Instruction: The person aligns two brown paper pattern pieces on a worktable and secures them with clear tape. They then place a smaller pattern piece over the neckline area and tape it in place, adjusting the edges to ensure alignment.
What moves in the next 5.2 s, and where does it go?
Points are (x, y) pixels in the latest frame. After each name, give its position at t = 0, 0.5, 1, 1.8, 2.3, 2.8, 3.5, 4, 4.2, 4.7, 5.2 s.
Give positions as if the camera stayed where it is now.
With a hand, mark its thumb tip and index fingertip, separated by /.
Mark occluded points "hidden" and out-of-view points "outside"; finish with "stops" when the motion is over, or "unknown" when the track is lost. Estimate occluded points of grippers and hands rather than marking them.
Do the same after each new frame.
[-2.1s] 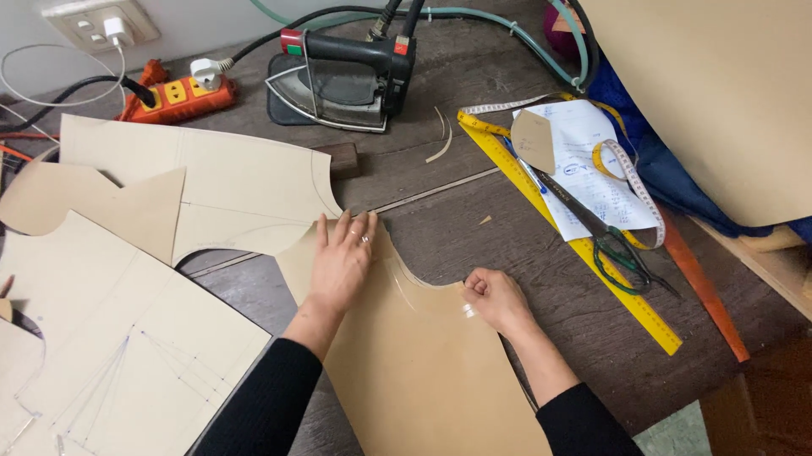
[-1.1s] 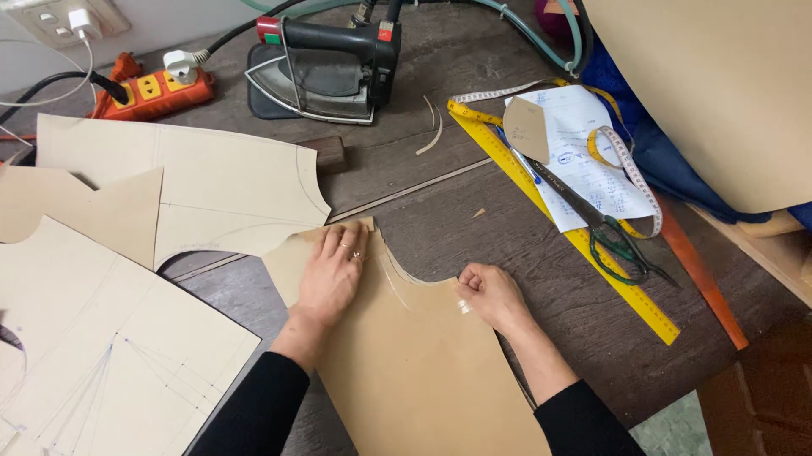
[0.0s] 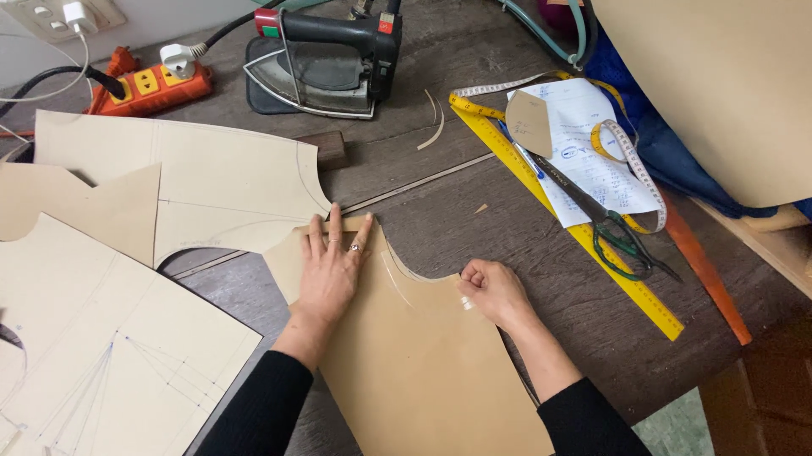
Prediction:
darker brown paper bodice pattern: (411, 361) (410, 360) (410, 361) (421, 355) (420, 350) (423, 348) (422, 347) (419, 350) (418, 348) stops
lighter tan bodice pattern with creased shoulder: (283, 263) (290, 262) (290, 261) (309, 238) (307, 239) (309, 237) (308, 240) (306, 238) (308, 233) stops
left hand: (367, 255)/(369, 218) (357, 258)/(360, 224) (353, 259)/(365, 226) (377, 255)/(372, 242) (374, 258)/(338, 246) (374, 252)/(337, 253) (374, 253)/(329, 253) (374, 253)/(333, 254) (374, 252)/(332, 251) stops

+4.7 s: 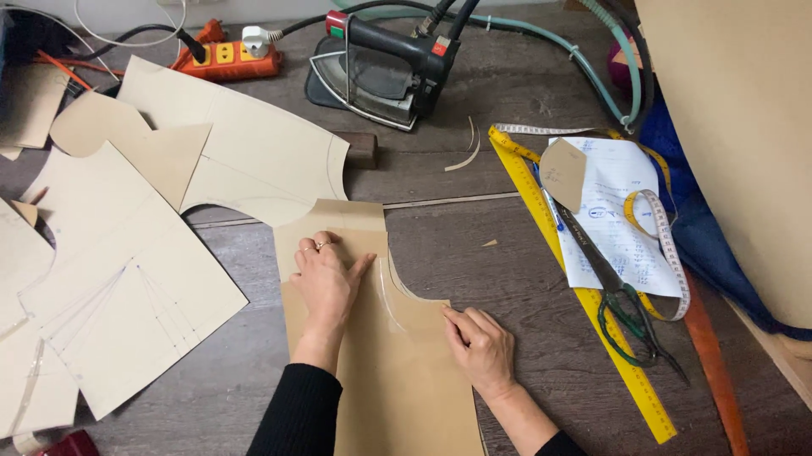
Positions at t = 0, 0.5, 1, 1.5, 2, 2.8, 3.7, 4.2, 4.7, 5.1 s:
darker brown paper bodice pattern: (383, 361) (382, 356) (378, 358) (382, 360) (381, 359) (383, 351) (377, 347) (374, 344) (371, 338) (369, 338)
lighter tan bodice pattern with creased shoulder: (311, 222) (311, 219) (311, 221) (311, 222) (311, 221) (312, 235) (304, 237) (300, 236) stops
left hand: (372, 258)/(332, 245) (373, 258)/(329, 241) (373, 257)/(333, 234) (374, 257)/(332, 234) (374, 258)/(331, 233) (365, 267)/(362, 239) (367, 262)/(368, 221) (365, 263)/(358, 215) (364, 261)/(362, 221) (363, 260)/(362, 222)
right hand: (449, 318)/(443, 311) (446, 317)/(442, 312) (437, 332)/(441, 310) (436, 332)/(440, 308) (435, 333)/(443, 307) (377, 188)/(377, 204) (385, 223)/(380, 223) (382, 221)/(382, 223) (378, 223)/(382, 223) (374, 221)/(380, 223)

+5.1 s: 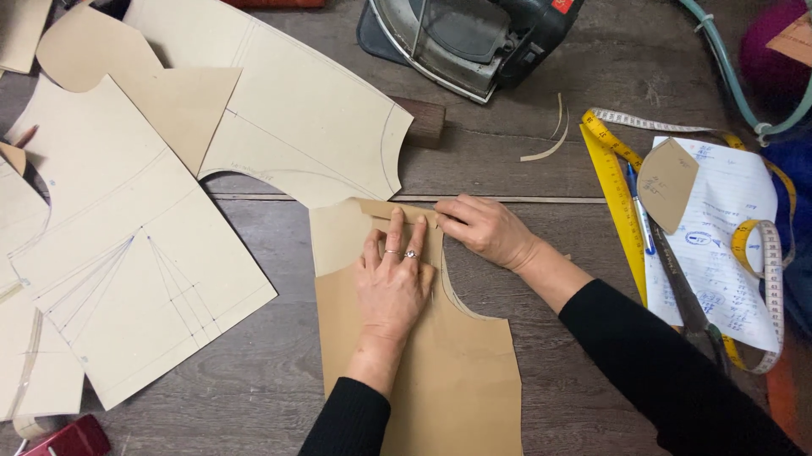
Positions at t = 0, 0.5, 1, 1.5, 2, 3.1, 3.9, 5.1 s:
darker brown paper bodice pattern: (419, 362) (419, 363) (418, 363) (419, 369) (419, 380) (429, 385) stops
right hand: (438, 223)/(443, 224) (441, 221)/(438, 218) (443, 222)/(437, 219) (495, 242)/(488, 234) (449, 299)/(433, 283) (521, 377)/(514, 351) (526, 371)/(515, 350) (525, 367)/(513, 349)

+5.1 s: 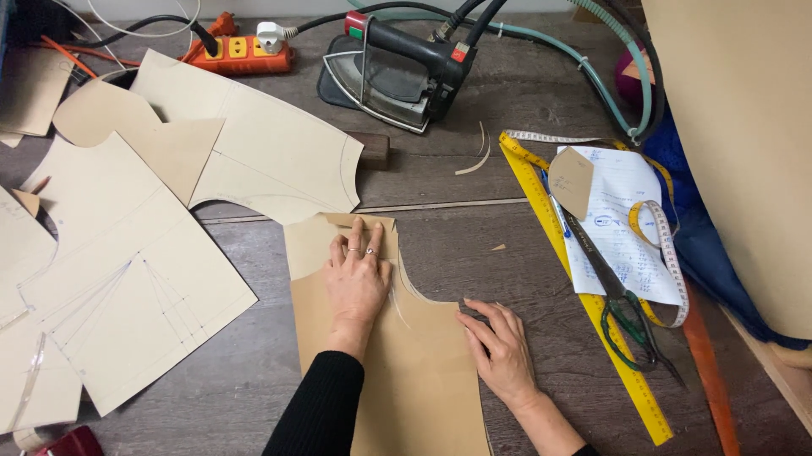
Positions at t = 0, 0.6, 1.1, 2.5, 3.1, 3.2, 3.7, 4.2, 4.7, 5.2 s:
darker brown paper bodice pattern: (393, 357) (393, 358) (393, 358) (385, 348) (386, 339) (387, 338) (384, 344) (394, 348) (375, 350) (370, 352)
lighter tan bodice pattern with creased shoulder: (308, 241) (309, 242) (308, 242) (309, 238) (311, 235) (312, 235) (315, 237) (330, 236) (425, 206) (426, 203)
left hand: (382, 261)/(378, 226) (382, 261)/(377, 227) (382, 261)/(378, 226) (374, 265)/(358, 216) (369, 265)/(363, 238) (370, 265)/(364, 237) (305, 357)/(279, 328) (309, 435)/(295, 424) (283, 388)/(279, 377) (270, 391)/(269, 375)
right hand: (470, 329)/(458, 314) (469, 329)/(459, 316) (470, 329)/(458, 314) (401, 271)/(387, 260) (389, 230)/(383, 214) (391, 231)/(386, 215) (383, 235)/(384, 222) (400, 221)/(405, 222) (491, 237)/(496, 237) (499, 354)/(499, 350)

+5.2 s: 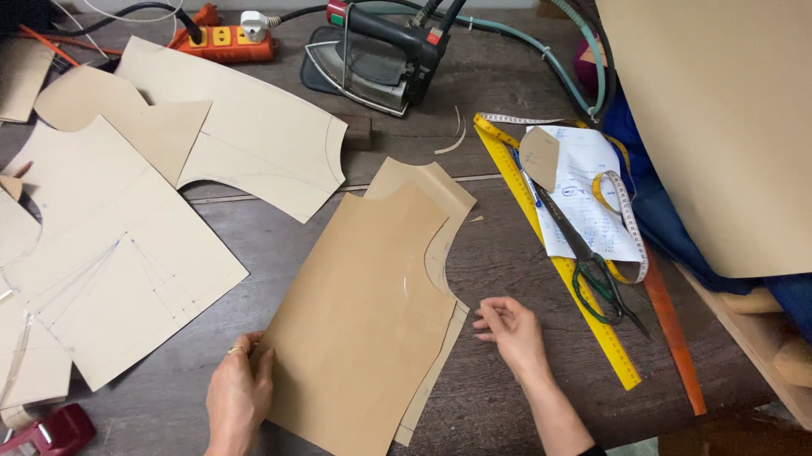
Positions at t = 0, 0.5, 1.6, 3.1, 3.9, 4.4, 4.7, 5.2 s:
darker brown paper bodice pattern: (362, 317) (347, 314) (351, 303) (359, 288) (355, 284) stops
left hand: (267, 354)/(264, 341) (439, 353)/(426, 304) (445, 351)/(432, 298) (430, 219)/(435, 186) stops
right hand: (482, 309)/(481, 306) (460, 314)/(467, 313) (438, 201)/(436, 182) (449, 201)/(445, 180) stops

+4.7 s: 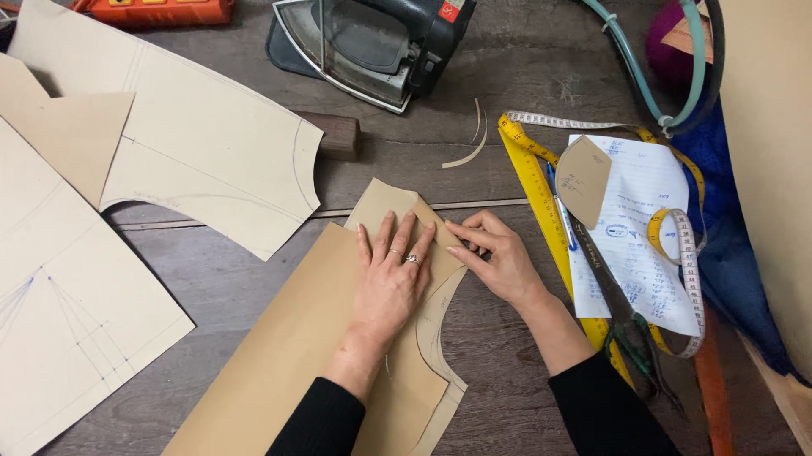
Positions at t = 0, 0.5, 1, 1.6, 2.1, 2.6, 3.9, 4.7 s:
left hand: (426, 263)/(435, 226) (426, 264)/(434, 225) (429, 264)/(435, 227) (426, 265)/(433, 229) (442, 267)/(431, 227) stops

